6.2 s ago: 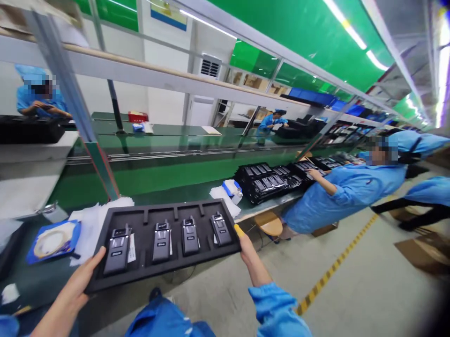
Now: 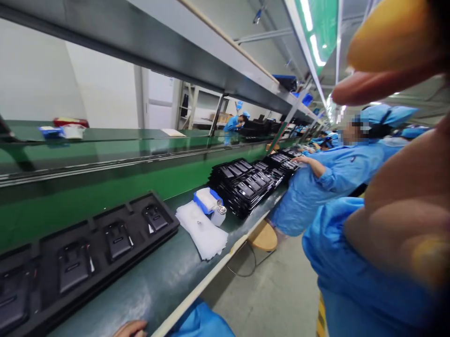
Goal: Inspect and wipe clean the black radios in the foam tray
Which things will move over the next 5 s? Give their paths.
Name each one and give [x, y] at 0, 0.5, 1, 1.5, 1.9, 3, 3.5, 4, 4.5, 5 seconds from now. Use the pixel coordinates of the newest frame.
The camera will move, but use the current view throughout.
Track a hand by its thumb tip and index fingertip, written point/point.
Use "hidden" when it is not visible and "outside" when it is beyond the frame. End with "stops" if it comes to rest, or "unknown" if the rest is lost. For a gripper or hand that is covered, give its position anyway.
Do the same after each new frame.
black foam tray: [81, 260] [81, 260] [81, 260] [81, 260] [93, 265] [101, 265] stops
black radio: [11, 298] [11, 298] [11, 298] [11, 298] outside outside stops
black radio: [72, 266] [72, 266] [72, 266] [72, 266] [69, 277] [79, 279] [79, 277] [80, 274] [81, 272] [72, 274]
black radio: [118, 240] [118, 240] [118, 240] [118, 240] [116, 253] [125, 249] stops
black radio: [155, 218] [155, 218] [155, 218] [155, 218] [156, 231] [166, 236] [166, 230] [166, 224] [167, 231] [169, 233]

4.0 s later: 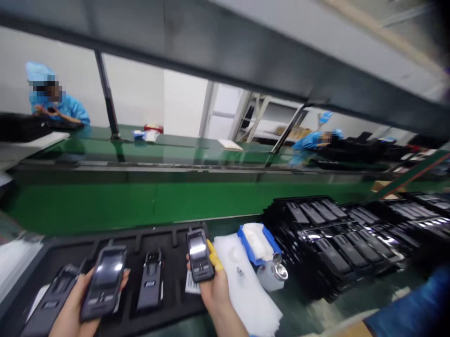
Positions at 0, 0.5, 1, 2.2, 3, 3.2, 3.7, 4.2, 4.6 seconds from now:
black radio: [109, 281] [109, 280] [100, 283] [122, 248] [117, 253] [119, 255] [105, 286] stops
black radio: [150, 282] [150, 282] [150, 282] [150, 282] [150, 282] [150, 282] [149, 285] [140, 277] [145, 286]
black radio: [200, 255] [199, 264] [200, 265] [190, 240] [189, 243] [190, 241] [190, 240] [186, 254] [173, 272]
right hand: [210, 255]/[206, 239] [210, 259]/[205, 246] [210, 261]/[210, 247] [184, 258]/[199, 234] [182, 256]/[198, 233] [184, 255]/[197, 234] [183, 255]/[197, 233] [185, 261]/[192, 241] [173, 291]/[181, 260]

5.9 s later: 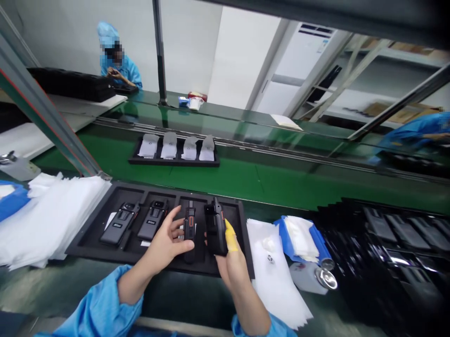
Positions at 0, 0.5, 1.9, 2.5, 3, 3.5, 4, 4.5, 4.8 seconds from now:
black radio: [190, 229] [185, 226] [179, 239] [179, 236] [176, 226] [193, 198] [197, 202] [190, 208] [190, 208]
black radio: [216, 227] [215, 226] [204, 239] [210, 236] [223, 234] [224, 210] [224, 210] [225, 216] [225, 216]
left hand: [193, 241]/[180, 207] [185, 207]/[191, 217] [170, 212]/[187, 234] [168, 218]/[192, 224] [183, 227]/[176, 209] [199, 202]/[187, 180] [197, 205]/[192, 188] [127, 223]/[115, 214] [131, 225]/[116, 211]
right hand: [226, 228]/[222, 217] [222, 216]/[215, 219] [215, 222]/[193, 240] [223, 220]/[203, 234] [233, 228]/[224, 223] [226, 208]/[229, 199] [229, 212]/[232, 200] [171, 243]/[173, 228] [145, 241]/[159, 227]

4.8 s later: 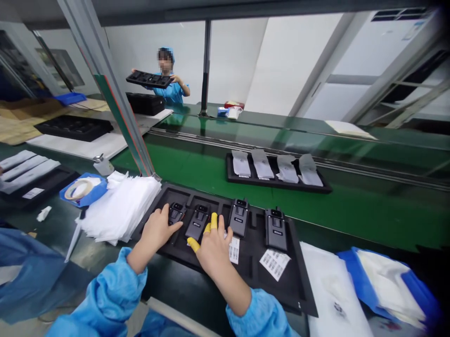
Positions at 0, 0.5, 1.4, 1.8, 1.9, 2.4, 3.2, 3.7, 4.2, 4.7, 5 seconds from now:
black radio: [174, 215] [170, 213] [173, 233] [189, 224] [189, 223] [193, 223] [204, 227] [209, 231] [206, 230] [202, 229] [184, 215]
black radio: [197, 224] [186, 214] [207, 231] [220, 230] [222, 229] [226, 223] [236, 239] [239, 241] [237, 240] [234, 234] [233, 230]
left hand: [179, 221]/[167, 205] [175, 221]/[171, 209] [182, 225]/[191, 220] [187, 214]/[197, 216] [184, 214]/[195, 212] [185, 212]/[190, 209] [207, 241]/[184, 205] [211, 248]/[193, 212] [210, 248]/[188, 211] [201, 243]/[178, 211] [187, 229]/[170, 204]
right hand: [192, 238]/[202, 227] [177, 225]/[190, 209] [202, 253]/[212, 219] [232, 230]/[226, 220] [235, 220]/[227, 220] [241, 220]/[235, 218] [241, 227]/[229, 229] [241, 230]/[227, 226] [238, 229]/[226, 226] [241, 235]/[237, 226] [232, 227]/[238, 218]

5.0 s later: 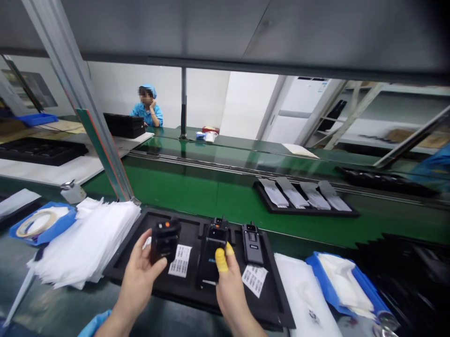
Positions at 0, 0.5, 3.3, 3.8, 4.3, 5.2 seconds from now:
black radio: [165, 242] [160, 220] [156, 235] stops
black radio: [214, 253] [186, 228] [188, 248] stops
thin white strip: [22, 292] [22, 292] [22, 292] [22, 292] [151, 236] [200, 236]
left hand: [168, 257]/[151, 231] [161, 227]/[158, 216] [126, 258]/[120, 256] [37, 285]/[25, 298] [156, 256]/[155, 272] [180, 275]/[190, 274]
right hand: [213, 250]/[219, 239] [185, 230]/[193, 216] unknown

